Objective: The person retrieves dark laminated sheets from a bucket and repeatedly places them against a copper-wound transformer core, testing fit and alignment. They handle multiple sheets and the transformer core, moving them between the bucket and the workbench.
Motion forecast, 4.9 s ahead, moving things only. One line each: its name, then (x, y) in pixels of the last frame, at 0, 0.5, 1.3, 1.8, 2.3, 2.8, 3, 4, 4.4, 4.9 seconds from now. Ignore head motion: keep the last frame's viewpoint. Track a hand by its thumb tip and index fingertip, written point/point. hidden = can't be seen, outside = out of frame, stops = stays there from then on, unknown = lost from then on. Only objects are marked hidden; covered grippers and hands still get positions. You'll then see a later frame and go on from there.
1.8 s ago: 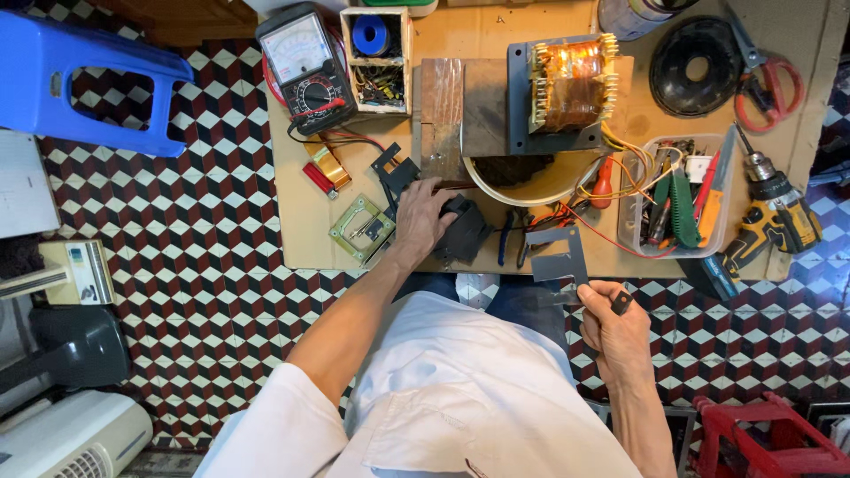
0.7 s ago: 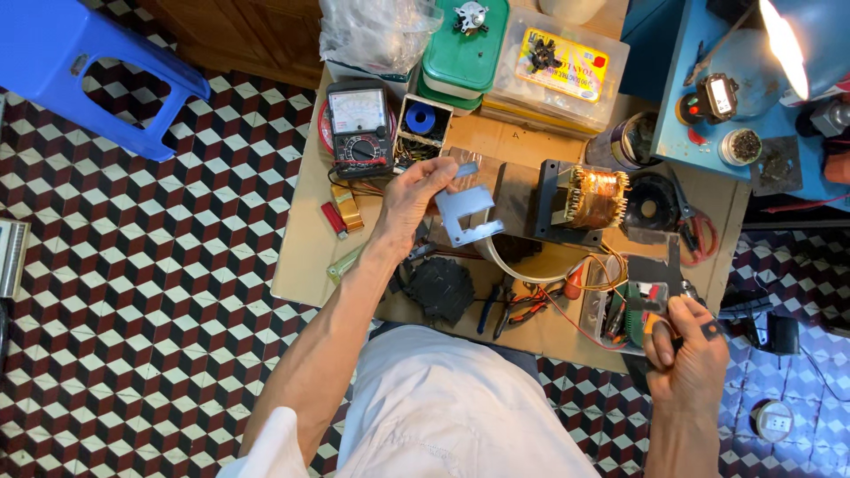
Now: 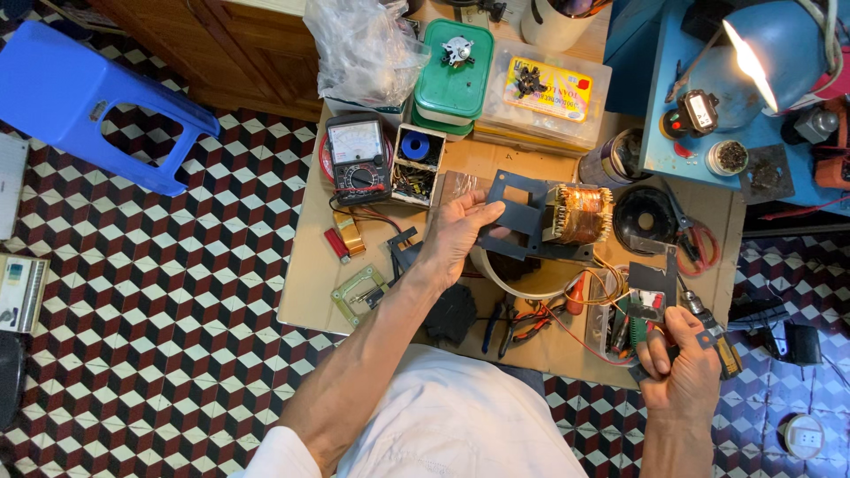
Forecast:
dark E-shaped lamination sheet: (652, 279) (643, 273) (644, 267) (623, 233) (609, 220) (588, 216) (584, 214) hidden hidden hidden
dark E-shaped lamination sheet: (515, 216) (522, 214) (522, 211) (533, 216) (544, 216) (548, 209) (552, 209) hidden hidden hidden
narrow dark lamination strip: (705, 339) (692, 335) (693, 328) (669, 295) (655, 275) (636, 264) (632, 261) (618, 321) (572, 373) (482, 305)
left hand: (501, 206)/(504, 197) (511, 208)/(510, 201) (514, 206)/(509, 199) (537, 212)/(521, 200) (539, 209)/(527, 205) (541, 220)/(531, 191) (541, 223)/(535, 195) (443, 260)/(450, 238) (409, 323)/(408, 302) (425, 320)/(413, 298)
right hand: (676, 310)/(668, 313) (669, 307)/(662, 305) (668, 299)/(660, 300) (646, 266)/(638, 262) (630, 248)/(624, 247) (612, 242)/(603, 240) (608, 239)/(602, 236) (646, 301)/(621, 279) (569, 346)/(557, 354) (487, 313)/(486, 305)

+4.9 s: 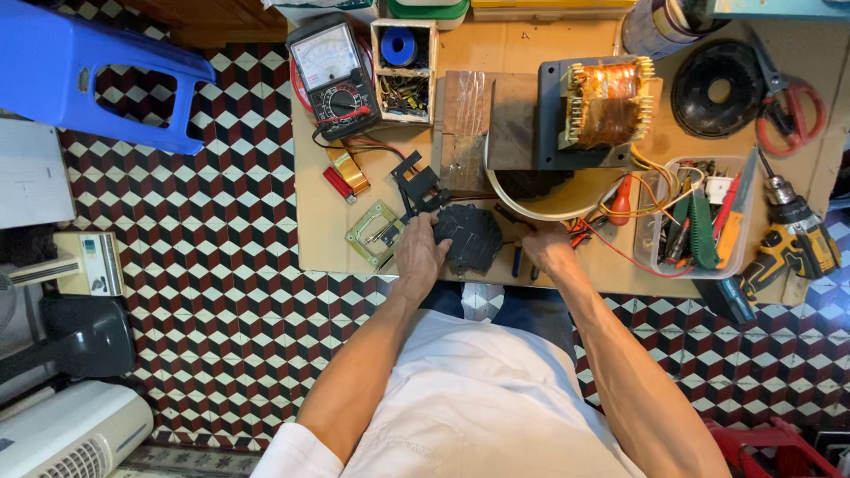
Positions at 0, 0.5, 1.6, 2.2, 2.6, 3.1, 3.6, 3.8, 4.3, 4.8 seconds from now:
dark E-shaped lamination sheet: hidden hidden (553, 269) (586, 282) (698, 254) (662, 81) (671, 78) (709, 74) (745, 89) (723, 86)
dark E-shaped lamination sheet: hidden hidden hidden (472, 235) (441, 222) (492, 95) (503, 88) (488, 98) (509, 106) (530, 105)
left hand: (450, 243)/(433, 221) (438, 231)/(431, 218) (463, 260)/(476, 221) (469, 259)/(468, 214) (440, 213)/(456, 195) (557, 110)/(488, 81) (556, 109)/(518, 76) (518, 103)/(496, 76) (508, 97)/(504, 74) (517, 106)/(516, 96)
right hand: (521, 227)/(522, 217) (465, 269)/(483, 228) (560, 289)/(555, 286) (596, 299)/(590, 294) (717, 266)/(717, 260) (668, 104)/(671, 77) (677, 100)/(669, 75) (719, 95)/(716, 68) (764, 108)/(759, 85) (760, 102)/(745, 84)

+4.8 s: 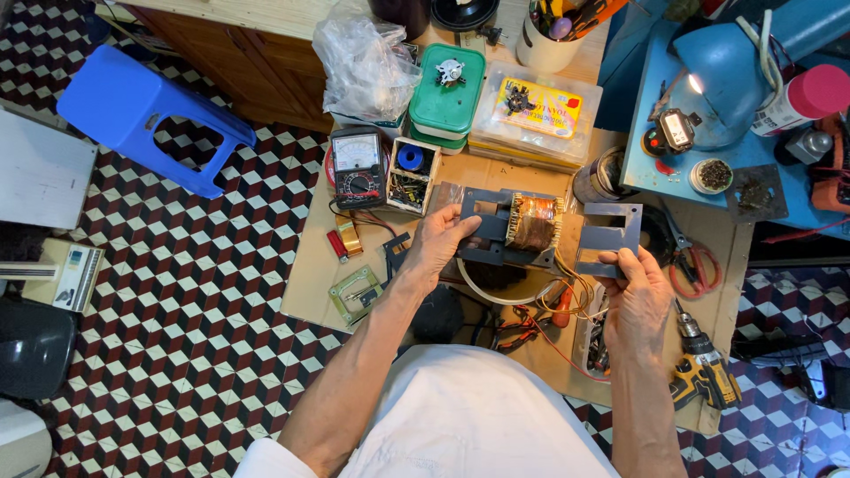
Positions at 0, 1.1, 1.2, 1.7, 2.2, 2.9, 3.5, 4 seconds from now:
dark E-shaped lamination sheet: (608, 239) (605, 241) (605, 240) (601, 239) (591, 237) (562, 233) (561, 230) hidden
dark E-shaped lamination sheet: (486, 223) (487, 222) (487, 222) (487, 224) (495, 224) (507, 224) (524, 224) hidden
left hand: (477, 221)/(479, 215) (479, 215)/(477, 208) (479, 214)/(475, 207) (483, 218)/(481, 211) (482, 218)/(481, 211) (494, 222)/(490, 208) (507, 236)/(506, 213) (508, 250)/(509, 213)
right hand: (628, 253)/(622, 241) (625, 255)/(618, 243) (625, 255)/(617, 244) (621, 254)/(613, 243) (617, 251)/(614, 243) (586, 245)/(577, 239) (583, 242)/(581, 233) (567, 253)/(575, 226)

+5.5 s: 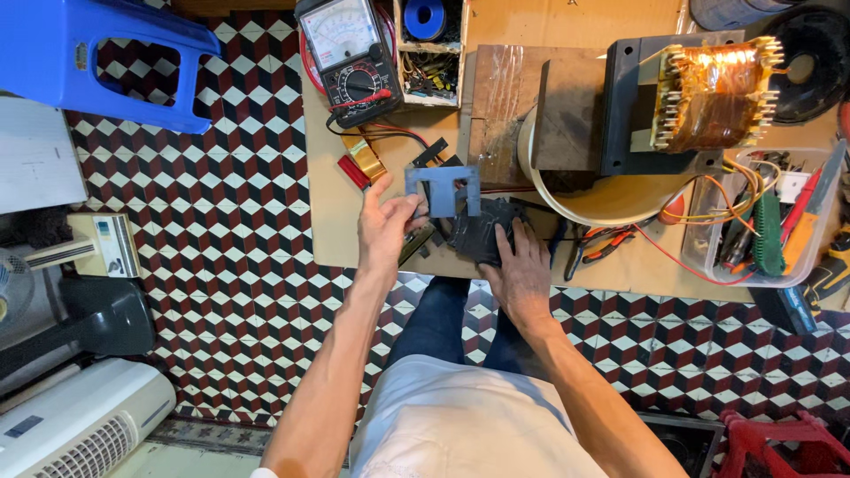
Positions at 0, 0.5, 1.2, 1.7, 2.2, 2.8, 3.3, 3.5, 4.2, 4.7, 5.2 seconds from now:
dark E-shaped lamination sheet: (442, 191) (413, 222) (428, 233) (438, 245) (478, 282) (484, 304) (547, 106) (555, 106) (568, 110) (570, 113) (598, 112)
dark E-shaped lamination sheet: hidden hidden (507, 233) (521, 257) (529, 289) (552, 317) (790, 229) (796, 203) (795, 138) (784, 137) (796, 103)
left hand: (413, 201)/(394, 180) (374, 214)/(386, 205) (381, 226)/(397, 212) (386, 236)/(400, 229) (417, 258)/(449, 243) (460, 314)/(474, 299) (527, 110)/(533, 115) (531, 109)/(539, 114) (546, 114)/(554, 112) (553, 119)/(560, 115) (598, 118)/(581, 96)
right hand: (483, 269)/(501, 227) (478, 261)/(493, 226) (494, 235)/(505, 239) (534, 258)/(541, 250) (556, 286)/(543, 273) (578, 312)/(558, 298) outside/(833, 220) outside/(829, 193) outside/(828, 122) outside/(816, 121) (844, 129)/(823, 103)

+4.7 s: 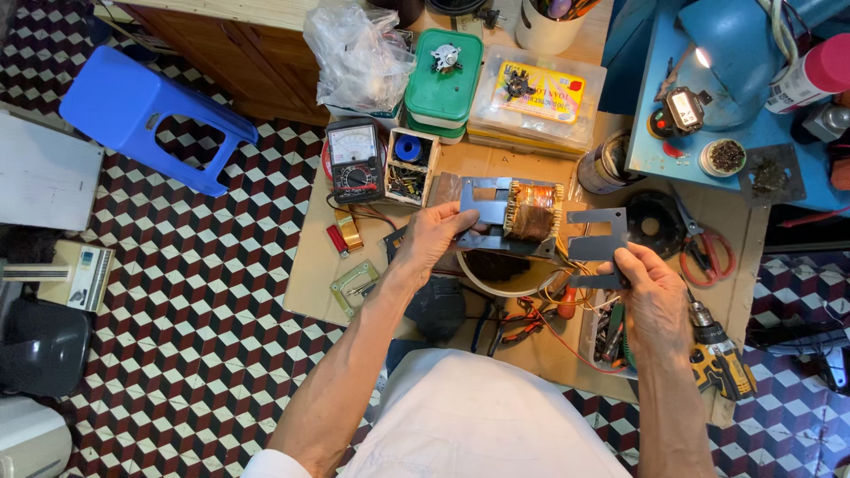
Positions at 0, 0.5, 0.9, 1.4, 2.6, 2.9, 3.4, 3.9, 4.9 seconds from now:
dark E-shaped lamination sheet: (485, 212) (499, 214) (511, 214) (522, 209) hidden hidden hidden hidden hidden
dark E-shaped lamination sheet: (598, 247) (600, 229) (592, 225) (577, 216) (552, 211) hidden hidden hidden hidden
left hand: (474, 213)/(481, 213) (496, 215)/(493, 206) (501, 217)/(492, 199) (503, 233)/(502, 195) (505, 240)/(504, 191) (516, 242)/(502, 199) (516, 241)/(503, 201) (423, 317)/(410, 307) (396, 296)/(398, 291)
right hand: (625, 252)/(615, 242) (620, 245)/(614, 232) (614, 239)/(617, 219) (601, 226)/(602, 208) (554, 240)/(574, 207) (557, 240)/(574, 202) (572, 247)/(593, 216) (446, 328)/(470, 311) (492, 324)/(496, 317)

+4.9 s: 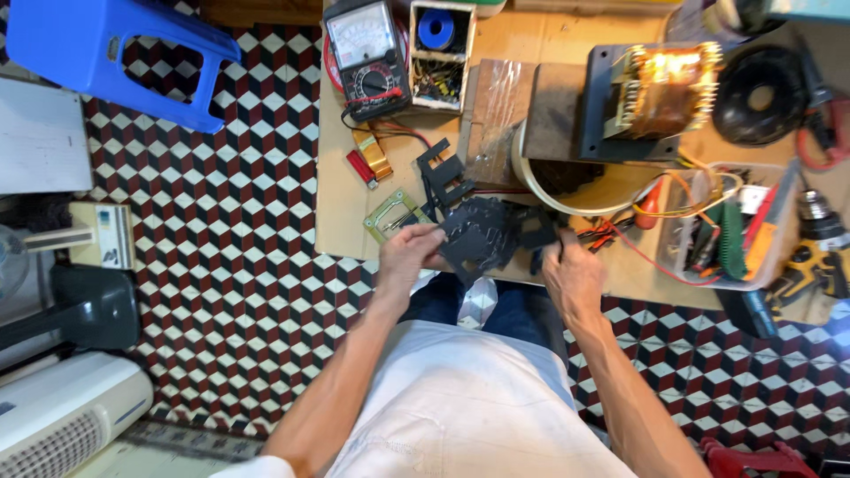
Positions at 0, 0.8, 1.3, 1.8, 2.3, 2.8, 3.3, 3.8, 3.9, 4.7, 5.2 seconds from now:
dark E-shaped lamination sheet: (467, 243) (558, 99) (563, 100) (572, 100) (591, 100) (607, 92) (605, 82) hidden hidden hidden hidden
dark E-shaped lamination sheet: (537, 235) (749, 206) (751, 193) (748, 184) (713, 97) (680, 91) (664, 78) hidden hidden hidden hidden
left hand: (437, 235)/(437, 227) (539, 88)/(513, 31) (550, 78)/(551, 58) (558, 84)/(550, 64) (585, 97)/(564, 98) (596, 102)/(577, 87) (576, 116)/(573, 66) (601, 128)/(586, 61) (565, 125)/(558, 69) (447, 260)/(439, 250) (434, 259)/(428, 245)
right hand: (554, 249)/(556, 240) (801, 228)/(781, 202) (804, 213)/(783, 187) (805, 203)/(779, 176) (770, 113)/(749, 95) (716, 108)/(696, 94) (693, 98)/(696, 78) (688, 123)/(697, 95) (685, 134)/(700, 99) (469, 272)/(484, 230) (494, 239)/(500, 221)

